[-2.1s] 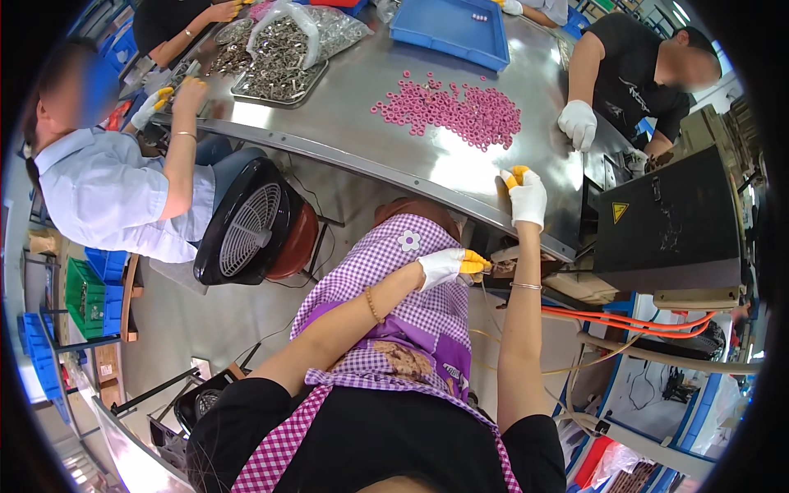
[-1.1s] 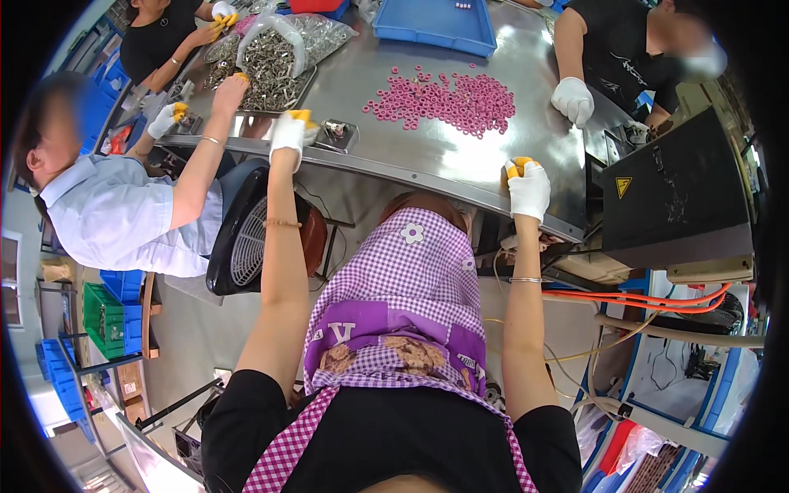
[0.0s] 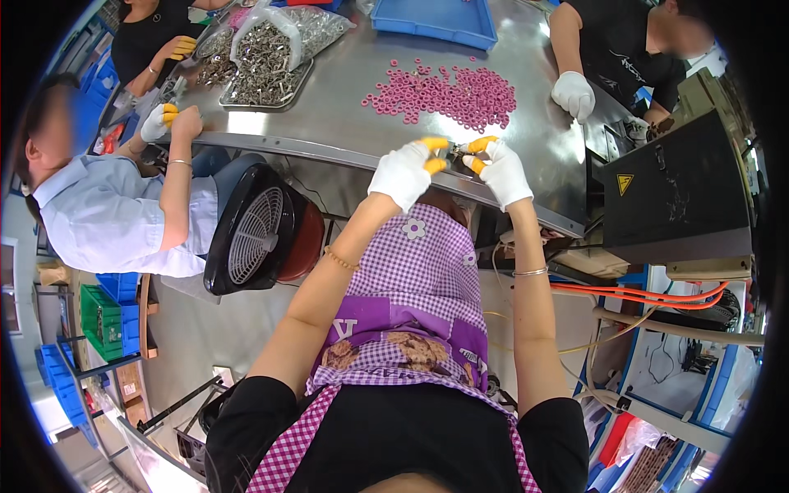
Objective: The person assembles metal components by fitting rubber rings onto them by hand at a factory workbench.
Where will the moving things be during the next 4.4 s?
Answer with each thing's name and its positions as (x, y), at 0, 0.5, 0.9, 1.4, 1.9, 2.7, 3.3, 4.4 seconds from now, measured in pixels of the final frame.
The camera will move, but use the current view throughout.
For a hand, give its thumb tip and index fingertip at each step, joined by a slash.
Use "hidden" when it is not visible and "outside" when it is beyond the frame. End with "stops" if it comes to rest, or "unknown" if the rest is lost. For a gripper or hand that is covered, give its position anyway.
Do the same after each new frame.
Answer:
square metal assembly jig: (460, 159) (464, 162) (466, 166) (468, 161) (557, 139) (584, 129) hidden hidden
square metal assembly jig: hidden (195, 119) (195, 119) (195, 119) (376, 137) (476, 165) (476, 165) (481, 177)
left hand: (440, 171)/(440, 157) (450, 145)/(442, 140) (456, 148)/(446, 142) (442, 136)/(433, 125) (357, 108)/(346, 107) (407, 72)/(405, 68) (427, 147)/(425, 136) (468, 158)/(460, 146)
right hand: (468, 162)/(467, 155) (468, 164)/(470, 152) (465, 169)/(471, 149) (475, 180)/(481, 155) (552, 150)/(566, 145) (534, 111)/(552, 104) (471, 81)/(474, 79) (479, 178)/(482, 156)

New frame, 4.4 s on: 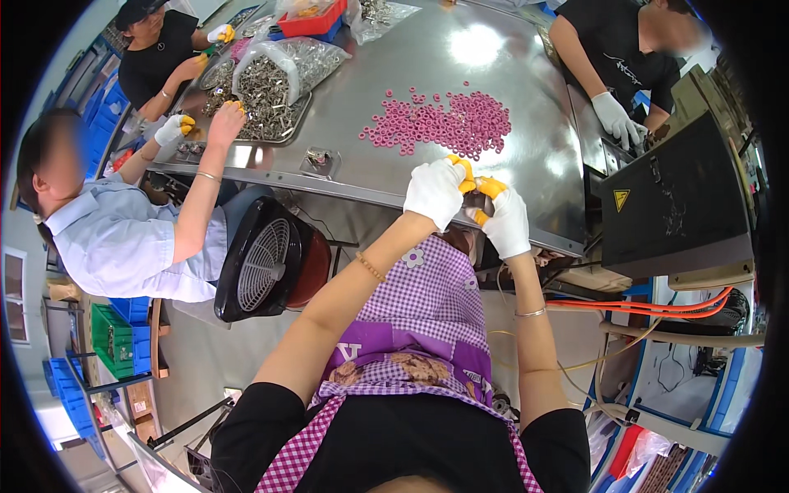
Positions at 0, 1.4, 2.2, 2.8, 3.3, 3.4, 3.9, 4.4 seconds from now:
square metal assembly jig: (475, 203) (557, 151) (600, 146) hidden hidden hidden hidden hidden
square metal assembly jig: (320, 163) (320, 163) (320, 163) (320, 163) (476, 194) (480, 193) (496, 181) (548, 151)
square metal assembly jig: hidden (316, 161) (316, 161) (316, 161) (316, 161) (316, 161) (316, 161) (361, 167)
left hand: (462, 185)/(454, 173) (404, 105)/(407, 103) (414, 111)/(414, 107) (422, 119)/(425, 113) (476, 170)/(470, 167) (479, 184)/(467, 179) (431, 143)/(416, 116) (342, 138)/(338, 142)
right hand: (474, 204)/(476, 182) (551, 159)/(565, 151) (514, 155)/(518, 149) (501, 175)/(505, 168) (487, 196)/(487, 179) (485, 195)/(486, 177) (502, 200)/(510, 179) (548, 155)/(562, 150)

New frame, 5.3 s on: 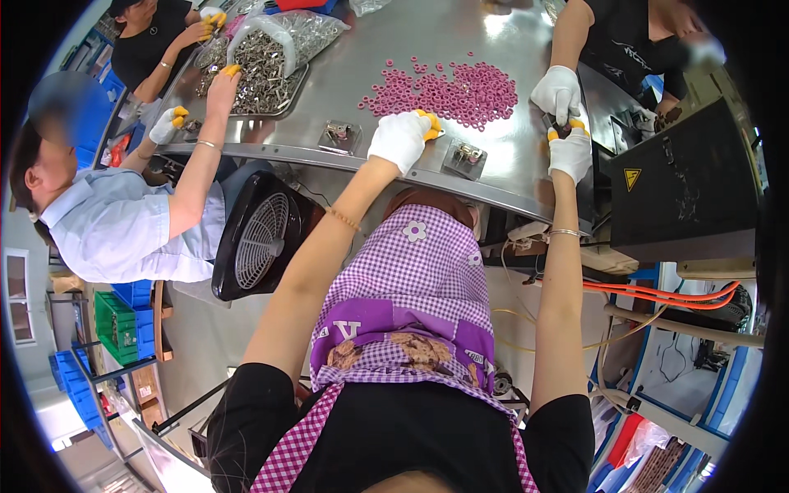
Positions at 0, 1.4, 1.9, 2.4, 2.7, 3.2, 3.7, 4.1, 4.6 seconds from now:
square metal assembly jig: (465, 159) (465, 159) (465, 159) (468, 163) (471, 172) (560, 131) (571, 124) hidden hidden
square metal assembly jig: (340, 136) (340, 136) (340, 136) (340, 136) (340, 136) (340, 136) (350, 139) (458, 158) (458, 158)
square metal assembly jig: hidden hidden hidden (221, 132) (221, 132) (301, 131) (314, 135) (420, 150) (420, 150)
left hand: (432, 132)/(427, 122) (421, 140)/(415, 134) (421, 141)/(418, 126) (457, 146)/(453, 139) (457, 145)/(452, 135) (280, 111)/(267, 120) (306, 117)/(297, 119) (389, 114)/(381, 110) (449, 82)/(451, 82)
right hand: (553, 131)/(569, 128) (438, 124)/(439, 116) (488, 158)/(487, 147) (472, 163)/(475, 147) (472, 175)/(477, 153) (554, 140)/(567, 131) (559, 133)/(573, 129) (508, 117)/(513, 115) (515, 157)/(519, 158)

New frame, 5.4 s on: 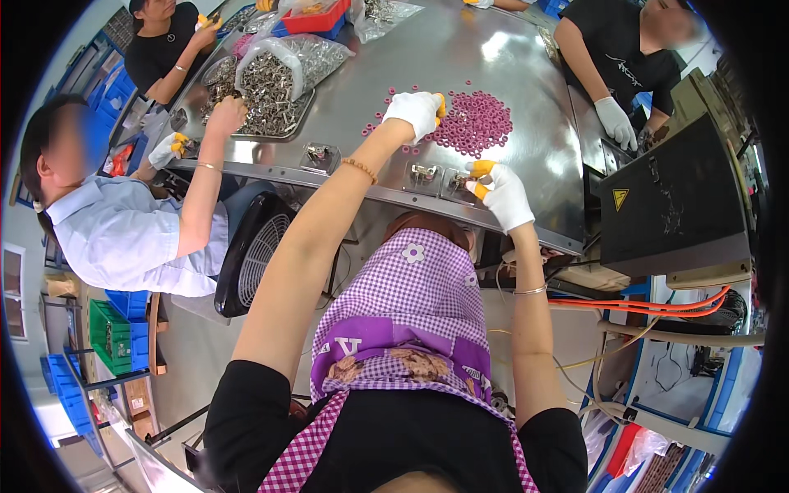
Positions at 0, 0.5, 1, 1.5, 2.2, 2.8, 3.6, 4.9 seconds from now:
square metal assembly jig: (459, 184) (458, 185) (464, 188) (470, 188) (552, 150) (562, 143) hidden hidden
square metal assembly jig: (423, 177) (423, 177) (423, 177) (423, 177) (423, 177) (423, 177) (423, 177) (467, 189)
left hand: (434, 121)/(436, 114) (426, 122)/(436, 117) (455, 172)/(444, 164) (443, 166)/(435, 153) (452, 111)/(451, 107) (450, 124)/(451, 118) (419, 169)/(417, 160) (446, 163)/(445, 163)
right hand: (471, 191)/(470, 182) (466, 190)/(464, 179) (467, 189)/(469, 175) (485, 209)/(481, 182) (545, 158)/(556, 149) (551, 151)/(567, 142) (451, 160)/(450, 153) (479, 191)/(480, 178)

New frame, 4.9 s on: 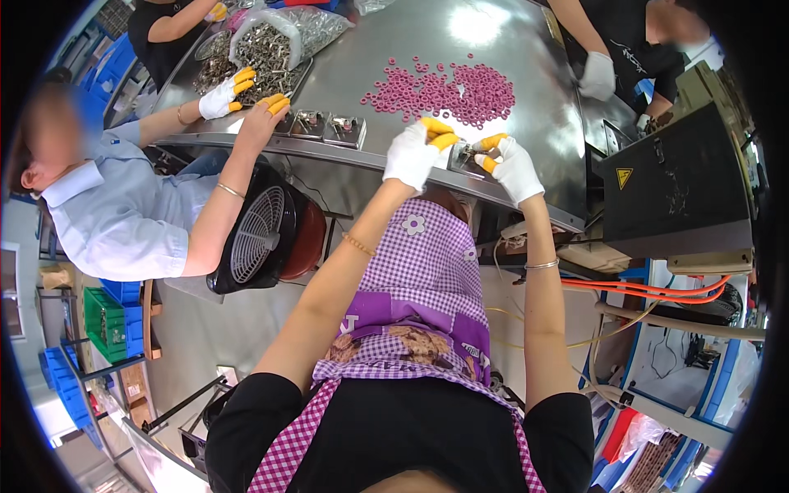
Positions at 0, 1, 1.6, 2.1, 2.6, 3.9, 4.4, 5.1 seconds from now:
square metal assembly jig: (469, 159) (539, 143) (560, 132) hidden hidden hidden hidden hidden
pile of pink rings: (445, 94) (445, 94) (454, 93) (455, 97) (459, 107) (490, 144) (506, 145) (473, 158)
left hand: (447, 133)/(445, 133) (462, 144)/(440, 109) (443, 101)/(410, 82) (407, 82)/(375, 74) (453, 78)/(438, 58) (461, 142)/(437, 107) (494, 147)/(473, 110) (357, 232)/(362, 200)
right hand: (479, 162)/(480, 150) (536, 158)/(547, 145) (550, 134)/(565, 133) (526, 91)/(535, 90) (463, 70)/(459, 65) (447, 65)/(445, 58) (525, 109)/(516, 101) (560, 169)/(559, 156)

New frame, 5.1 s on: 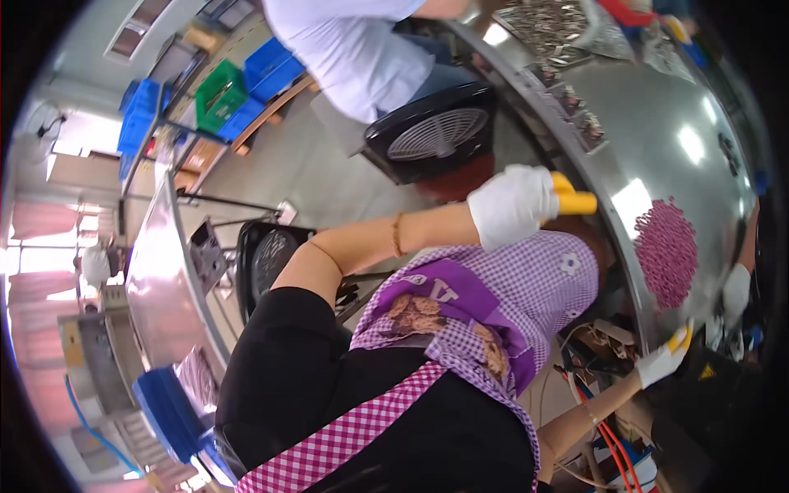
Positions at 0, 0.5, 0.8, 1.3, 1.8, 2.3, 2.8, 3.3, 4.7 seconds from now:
left hand: (552, 219)/(581, 201) (247, 211)/(235, 201) (260, 237)/(246, 229) (259, 236)/(247, 230) (259, 236)/(246, 229) (265, 251)/(253, 252) (263, 273)/(256, 271) (262, 258)/(252, 243) (611, 389)/(625, 362)
right hand: (682, 332)/(688, 322) (660, 295)/(665, 280) (644, 268)/(648, 250) (636, 280)/(641, 264) (630, 279)/(635, 263) (638, 280)/(645, 265) (637, 282)/(643, 267) (641, 286)/(647, 273) (663, 327)/(671, 329)

